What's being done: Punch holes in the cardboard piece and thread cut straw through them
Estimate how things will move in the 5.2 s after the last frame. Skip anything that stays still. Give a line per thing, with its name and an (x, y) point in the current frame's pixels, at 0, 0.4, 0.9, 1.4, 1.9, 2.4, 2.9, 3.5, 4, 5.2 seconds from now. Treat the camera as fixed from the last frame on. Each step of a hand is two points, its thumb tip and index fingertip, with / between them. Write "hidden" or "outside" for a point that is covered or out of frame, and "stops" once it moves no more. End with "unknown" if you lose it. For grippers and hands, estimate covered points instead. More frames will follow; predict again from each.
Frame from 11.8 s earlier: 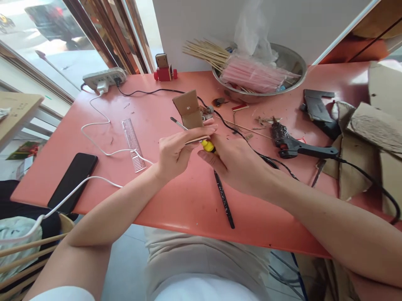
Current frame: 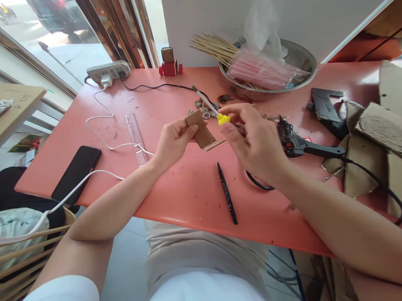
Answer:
folded brown cardboard piece: (202, 132) (194, 122) (203, 132) (207, 145) (201, 124) (214, 148) (185, 117) (199, 132) (198, 133) (200, 135)
yellow and black screwdriver: (223, 120) (220, 130) (219, 131) (211, 132) (240, 108) (236, 108) (221, 127) (218, 129) (219, 132) (224, 154)
left hand: (209, 125)/(206, 123) (196, 113)/(196, 116) (211, 126)/(212, 116) (200, 123)/(204, 116) (193, 114)/(192, 102) (217, 133)/(222, 131) (178, 96)/(190, 105) (191, 115)/(203, 110) (196, 115)/(199, 119) (186, 140)/(189, 136)
right hand: (215, 126)/(211, 123) (220, 130)/(212, 131) (214, 135)/(208, 126) (210, 132)/(210, 124) (206, 126)/(231, 125) (215, 129)/(228, 118) (215, 130)/(213, 131) (213, 134)/(208, 127) (212, 130)/(219, 144) (236, 71)/(232, 77)

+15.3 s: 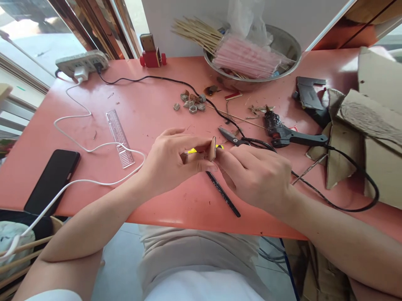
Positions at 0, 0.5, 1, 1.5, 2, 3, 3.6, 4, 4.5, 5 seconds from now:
folded brown cardboard piece: (207, 150) (208, 160) (211, 171) (206, 162) (208, 164) (208, 146) (210, 148) (210, 150) (212, 148) (209, 148)
pink plastic straw: hidden hidden hidden (194, 165) (198, 164) (212, 143) (211, 148) stops
left hand: (220, 157)/(206, 161) (209, 161)/(216, 149) (213, 169)/(220, 159) (210, 163)/(217, 153) (212, 167)/(217, 155) (201, 155)/(204, 114) (202, 160)/(212, 131) (202, 161)/(215, 131) (208, 160)/(210, 137) (206, 161)/(212, 136)
right hand: (219, 154)/(216, 157) (220, 154)/(214, 166) (220, 168)/(212, 173) (230, 171)/(220, 175) (228, 160)/(216, 164) (236, 151)/(226, 162) (238, 156)/(223, 162) (239, 155)/(223, 161) (234, 152)/(221, 153) (227, 149)/(221, 161)

